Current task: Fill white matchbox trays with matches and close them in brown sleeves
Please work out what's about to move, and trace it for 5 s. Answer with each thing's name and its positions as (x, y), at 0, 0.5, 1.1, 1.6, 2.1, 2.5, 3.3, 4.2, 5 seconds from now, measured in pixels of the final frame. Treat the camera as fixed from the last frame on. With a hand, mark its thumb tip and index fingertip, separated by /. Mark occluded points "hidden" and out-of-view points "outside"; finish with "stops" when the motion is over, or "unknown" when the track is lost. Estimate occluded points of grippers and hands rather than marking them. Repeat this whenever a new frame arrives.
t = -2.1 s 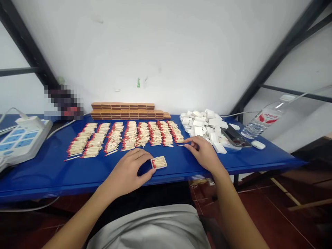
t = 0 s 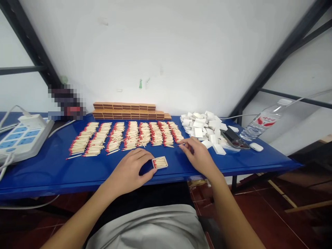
red-tipped match: hidden (183, 148) (181, 149) (161, 161) hidden hidden hidden hidden hidden
red-tipped match: hidden hidden hidden (183, 147) (181, 147) (161, 162) hidden hidden hidden
red-tipped match: hidden hidden hidden hidden hidden hidden (180, 145) (180, 148) (162, 160)
right hand: (181, 146)/(179, 146) (184, 146)/(182, 147) (185, 147)/(185, 150) (165, 161)/(165, 164) (183, 147)/(186, 150) (164, 161)/(166, 165) (185, 145)/(184, 146) (184, 147)/(185, 149) (168, 160)/(167, 162)

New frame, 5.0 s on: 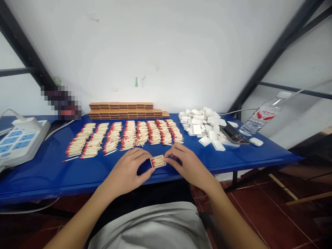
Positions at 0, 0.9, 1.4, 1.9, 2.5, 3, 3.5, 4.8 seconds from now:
red-tipped match: hidden hidden (179, 142) (178, 145) (160, 160) hidden hidden hidden
right hand: (166, 159)/(165, 161) (164, 158)/(159, 158) (183, 144)/(181, 144) (183, 144)/(183, 146) (165, 157)/(165, 162) (181, 143)/(179, 143) (183, 143)/(182, 145) (180, 145)/(182, 148)

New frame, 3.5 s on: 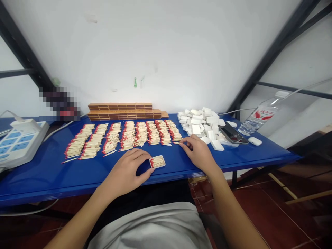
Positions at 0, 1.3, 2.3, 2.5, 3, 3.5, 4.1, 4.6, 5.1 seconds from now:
white tray filled with matches: (158, 162) (157, 162) (157, 162) (158, 162) (157, 162) (157, 162) (153, 155) stops
brown matchbox sleeve: (164, 113) (164, 113) (164, 113) (164, 113) (164, 113) (164, 112) (169, 120) (165, 147) (164, 149)
red-tipped match: (177, 143) (175, 146) (170, 152) (157, 160) hidden hidden hidden hidden hidden
left hand: (152, 168)/(153, 161) (152, 168)/(153, 161) (152, 168)/(154, 161) (152, 168)/(154, 162) (152, 169)/(154, 162) (151, 169)/(153, 161) (148, 161)/(148, 156) (147, 158)/(146, 152) (146, 159)/(148, 149)
right hand: (182, 143)/(181, 145) (179, 145)/(181, 148) (174, 150)/(175, 154) (162, 157)/(162, 160) (161, 157)/(161, 161) (161, 109)/(164, 113) (172, 114)/(179, 125) (168, 144)/(172, 154) (169, 145)/(169, 157)

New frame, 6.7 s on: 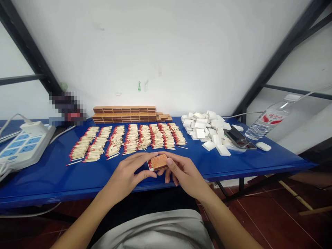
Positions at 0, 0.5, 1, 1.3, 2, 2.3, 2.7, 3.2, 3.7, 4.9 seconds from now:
brown matchbox sleeve: (159, 162) (152, 173) (171, 115) (169, 115) (168, 115) (168, 115) stops
brown matchbox sleeve: (164, 116) (164, 116) (164, 116) (164, 116) (164, 116) (160, 116) (162, 107) (149, 163) (137, 159) hidden
white matchbox tray: (209, 146) (209, 146) (209, 146) (209, 146) (209, 146) (209, 146) (209, 146) (209, 146) (201, 129) (151, 169)
left hand: (154, 172)/(159, 155) (158, 193)/(157, 157) (154, 170)/(153, 151) (154, 173)/(157, 160) (155, 174)/(158, 167) (155, 174)/(158, 167) (151, 166)/(152, 152) (151, 167)/(151, 159) (140, 162)/(143, 154) (155, 174)/(155, 166)
right hand: (166, 158)/(155, 155) (156, 170)/(144, 162) (170, 111)/(170, 110) (168, 111)/(171, 111) (168, 114)/(171, 113) (158, 117)/(166, 118) (169, 108)/(172, 116) (173, 143)/(175, 148) (197, 135)/(202, 130) (160, 124)/(159, 115)

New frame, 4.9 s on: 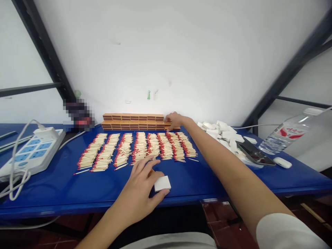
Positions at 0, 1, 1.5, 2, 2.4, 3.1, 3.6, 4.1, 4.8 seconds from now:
bunch of brown matchbox sleeves: (168, 123) (168, 123) (171, 121) (219, 165) (224, 172) stops
white matchbox tray: hidden hidden hidden hidden (224, 159) (199, 167) (180, 175) (177, 176) (177, 176)
red-tipped match: hidden hidden hidden hidden (193, 159) hidden hidden hidden (168, 167)
left hand: (165, 188)/(165, 179) (166, 189)/(166, 179) (165, 189)/(165, 178) (165, 188)/(165, 178) (164, 187)/(165, 174) (161, 182)/(161, 170) (155, 182)/(156, 172) stops
right hand: (168, 132)/(166, 122) (168, 128)/(166, 123) (172, 126)/(173, 122) (217, 174)/(212, 163) (222, 157)/(220, 153) (205, 168)/(201, 171) (182, 174)/(182, 170) (184, 160)/(185, 163) (174, 166)/(176, 172)

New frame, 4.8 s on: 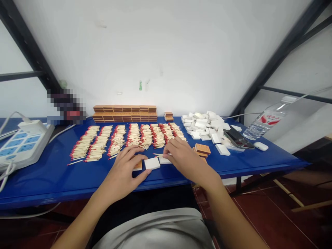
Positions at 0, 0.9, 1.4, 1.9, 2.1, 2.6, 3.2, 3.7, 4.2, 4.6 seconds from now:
red-tipped match: (160, 154) (157, 158) (162, 153) (161, 156) (161, 163) (153, 168) hidden hidden hidden hidden
right hand: (165, 153)/(167, 158) (164, 155)/(166, 161) (171, 152)/(173, 157) (169, 155)/(170, 160) (164, 159)/(166, 163) (158, 164)/(159, 168) (177, 148)/(179, 150) (175, 148)/(178, 154) (174, 148)/(175, 151) (175, 147)/(176, 151)

